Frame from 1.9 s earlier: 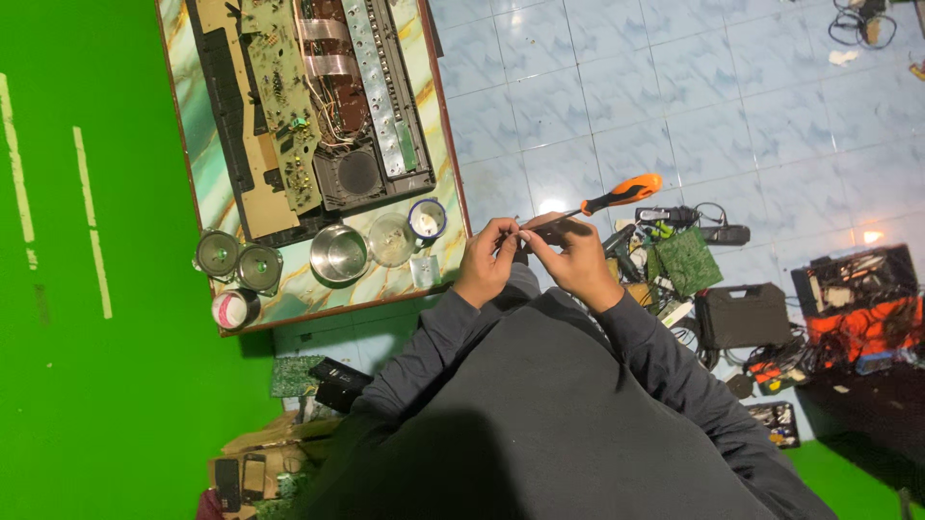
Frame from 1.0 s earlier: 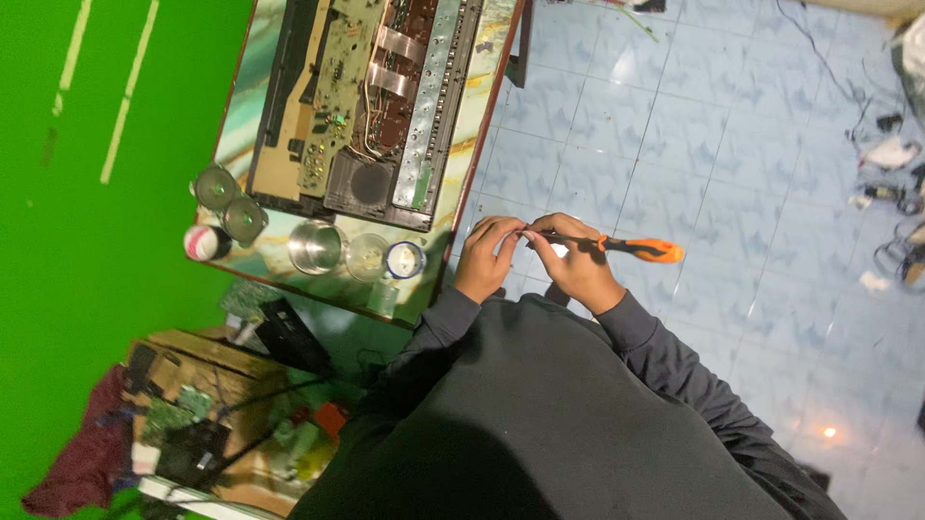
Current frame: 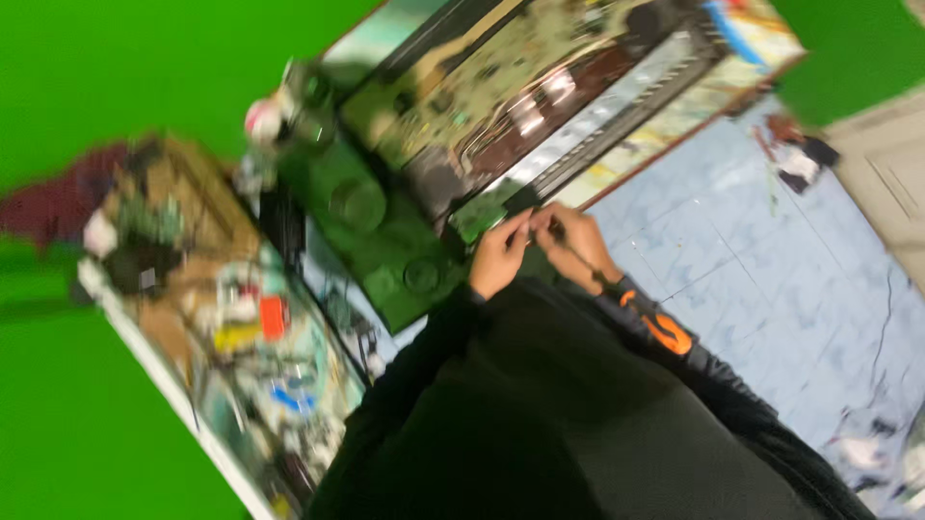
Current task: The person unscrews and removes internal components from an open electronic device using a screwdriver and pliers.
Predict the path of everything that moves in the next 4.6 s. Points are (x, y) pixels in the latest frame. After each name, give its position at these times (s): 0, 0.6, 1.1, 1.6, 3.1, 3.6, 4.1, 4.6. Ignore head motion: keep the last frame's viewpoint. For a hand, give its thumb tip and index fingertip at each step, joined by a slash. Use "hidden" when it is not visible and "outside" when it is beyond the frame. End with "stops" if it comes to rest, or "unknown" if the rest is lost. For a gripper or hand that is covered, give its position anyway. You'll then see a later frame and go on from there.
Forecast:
orange and black screwdriver: (636, 303) (610, 189) (589, 190) (558, 212) (511, 244) (515, 238) (468, 218) (478, 208)
left hand: (525, 227)/(527, 211) (481, 241)/(473, 232) (482, 246)/(475, 236) (483, 249)/(478, 235) (501, 249)/(499, 218) (505, 244)/(509, 224) (482, 219)/(475, 202) (488, 218)/(481, 201)
right hand: (537, 229)/(535, 222) (516, 212)/(513, 205) (506, 222)/(504, 218) (486, 233)/(485, 228) (501, 238)/(494, 234) (501, 240)/(489, 231) (480, 222)/(460, 202) (480, 215)/(461, 196)

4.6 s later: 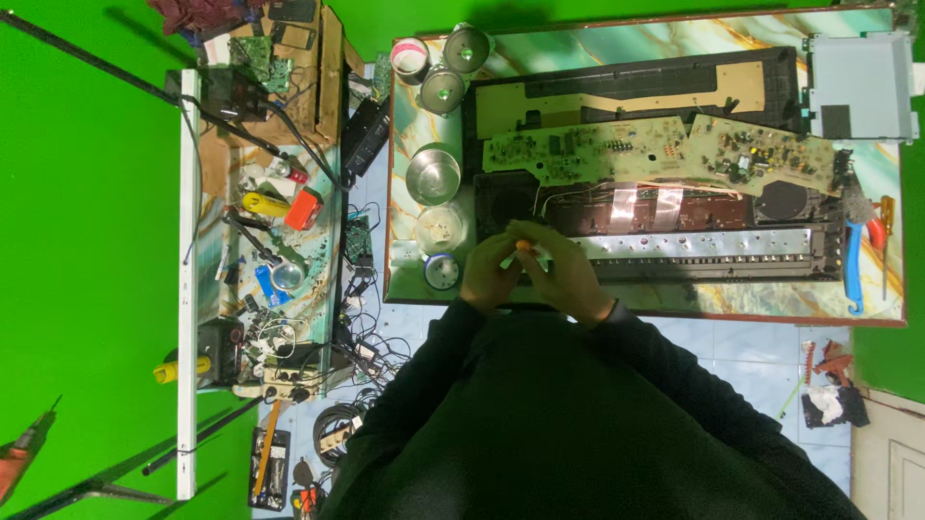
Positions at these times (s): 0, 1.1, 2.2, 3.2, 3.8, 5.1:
right hand: (520, 255)/(518, 229) (522, 254)/(516, 217) (519, 252)/(516, 232) (522, 253)/(518, 227) (522, 250)/(521, 217) (529, 259)/(530, 246)

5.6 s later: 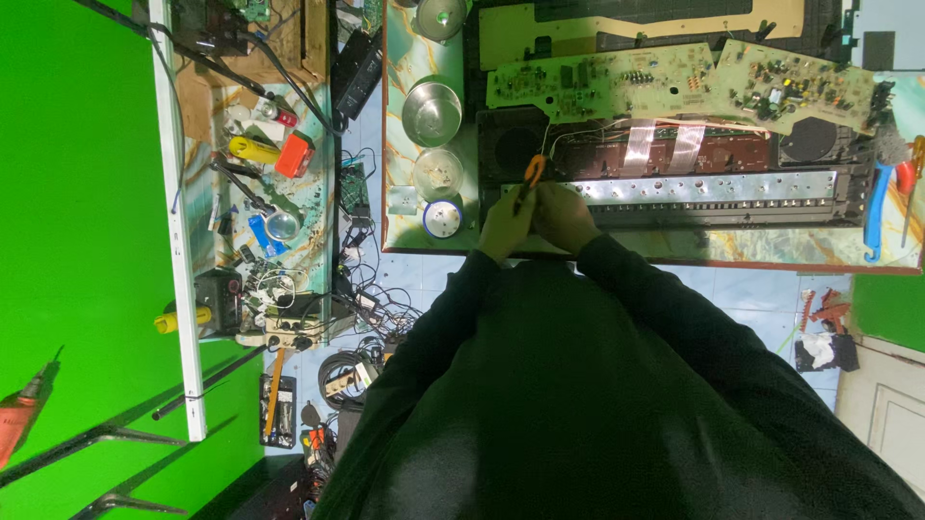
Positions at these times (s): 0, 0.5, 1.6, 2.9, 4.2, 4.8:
orange and black screwdriver: (529, 179) (600, 225) (602, 226) (541, 195) (544, 182) (524, 192)
left hand: (533, 200)/(534, 192) (590, 232)/(604, 212) (534, 235)/(528, 197) (542, 217)/(544, 181) (539, 193)/(542, 173) (528, 199)/(535, 184)
right hand: (532, 214)/(534, 203) (549, 236)/(548, 212) (541, 202)/(538, 195) (534, 206)/(531, 194) (549, 203)/(547, 190) (527, 191)/(522, 170)

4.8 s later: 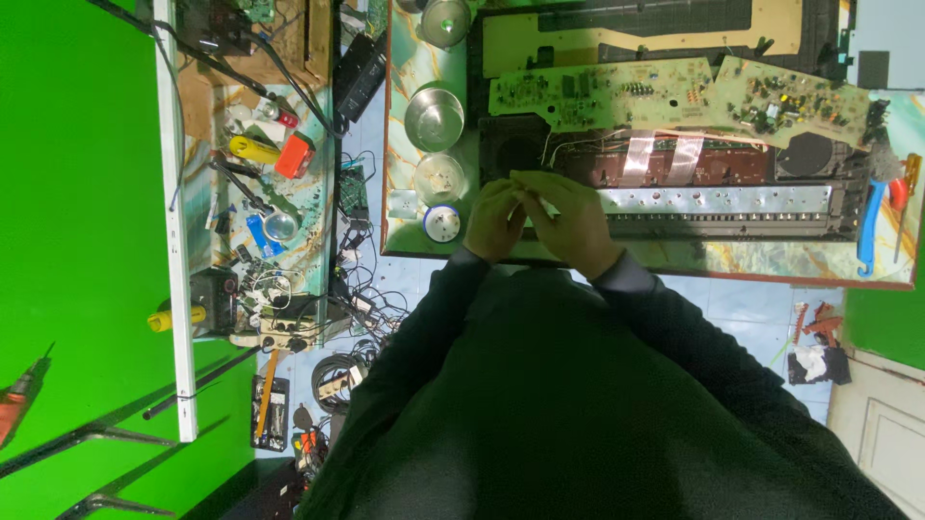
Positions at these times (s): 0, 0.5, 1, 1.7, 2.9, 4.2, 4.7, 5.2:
orange and black screwdriver: (519, 199) hidden hidden hidden hidden (508, 183) (517, 184) (589, 221)
left hand: (523, 207)/(530, 193) (525, 210)/(529, 198) (527, 211)/(529, 204) (525, 214)/(525, 200) (517, 212)/(518, 197) (502, 206)/(517, 209) (510, 202)/(522, 199) (564, 240)/(572, 226)
right hand: (521, 199)/(517, 178) (527, 202)/(520, 190) (529, 206)/(521, 195) (528, 211)/(517, 198) (516, 204)/(502, 185) (528, 209)/(535, 207) (536, 219)/(537, 213) (590, 227)/(615, 216)

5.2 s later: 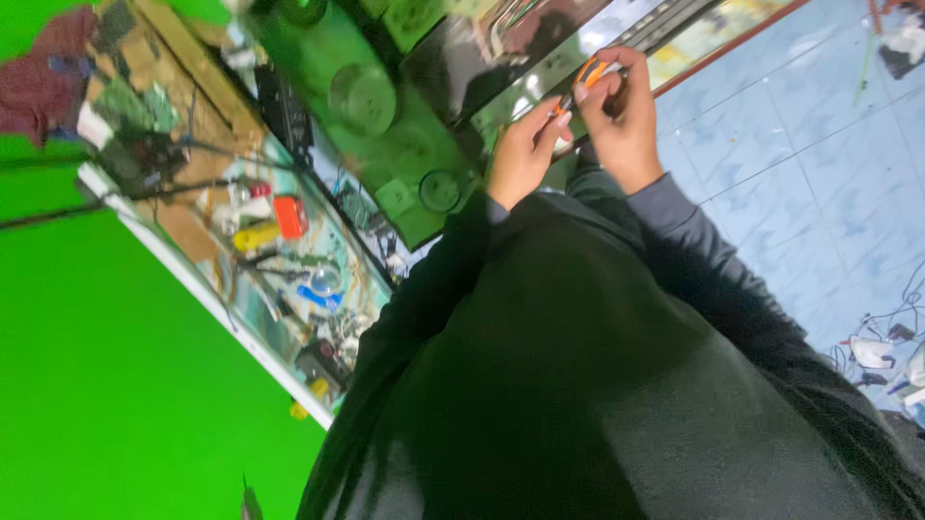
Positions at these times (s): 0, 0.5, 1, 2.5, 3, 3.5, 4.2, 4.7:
orange and black screwdriver: (578, 84) (708, 11) outside outside hidden hidden hidden hidden
amber-handled screwdriver: outside outside outside outside outside outside (789, 25) (628, 100)
left hand: (564, 121)/(565, 100) (688, 53)/(687, 39) outside outside outside outside (787, 47)/(779, 33) (626, 126)/(620, 112)
right hand: (583, 89)/(602, 58) (695, 82)/(693, 69) (888, 47)/(878, 24) outside outside outside (708, 84)/(693, 82) (602, 136)/(597, 130)

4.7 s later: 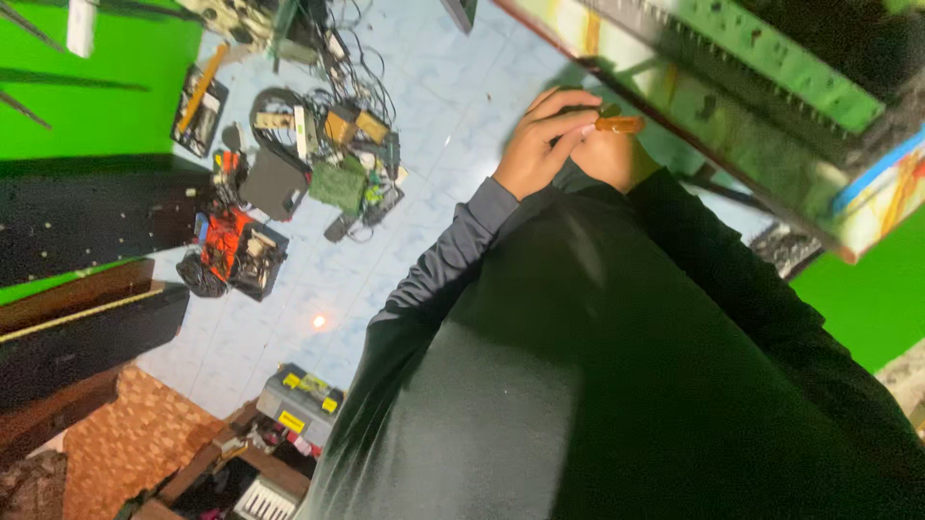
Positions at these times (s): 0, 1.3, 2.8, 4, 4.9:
amber-handled screwdriver: (607, 126) (594, 83) hidden hidden hidden
left hand: (583, 133)/(594, 121) (539, 30)/(556, 24) outside outside outside
right hand: (563, 135)/(568, 128) (564, 42)/(574, 46) (554, 33)/(554, 34) (554, 39)/(555, 40) (563, 30)/(570, 28)

